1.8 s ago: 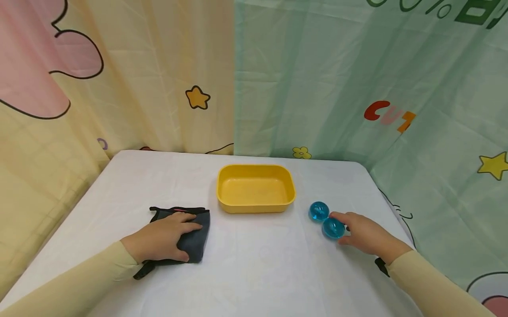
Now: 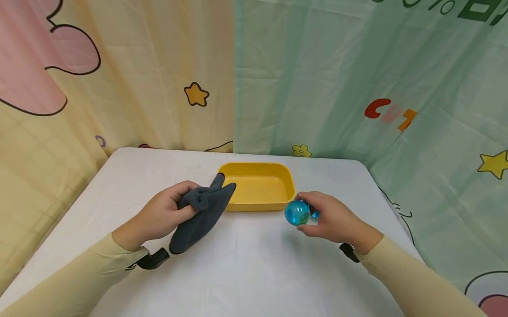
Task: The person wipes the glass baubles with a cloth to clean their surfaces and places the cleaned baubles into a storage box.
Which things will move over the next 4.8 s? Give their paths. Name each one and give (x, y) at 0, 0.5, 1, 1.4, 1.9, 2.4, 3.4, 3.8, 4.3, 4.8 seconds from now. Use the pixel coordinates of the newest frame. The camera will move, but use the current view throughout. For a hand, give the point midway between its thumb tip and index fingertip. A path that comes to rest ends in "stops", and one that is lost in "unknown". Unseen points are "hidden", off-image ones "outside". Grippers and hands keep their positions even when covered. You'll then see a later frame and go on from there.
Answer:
dark gray cleaning cloth: (202, 212) (238, 213) (238, 215) (237, 220) (236, 221) (235, 221) (235, 220) (235, 221) (235, 221) (236, 216)
blue glass bauble: (297, 212) (259, 201) (255, 201) (251, 201) (249, 201) stops
left hand: (201, 203) (240, 202) (243, 194) (243, 198) stops
right hand: (294, 219) (254, 206) (250, 204) (248, 203) stops

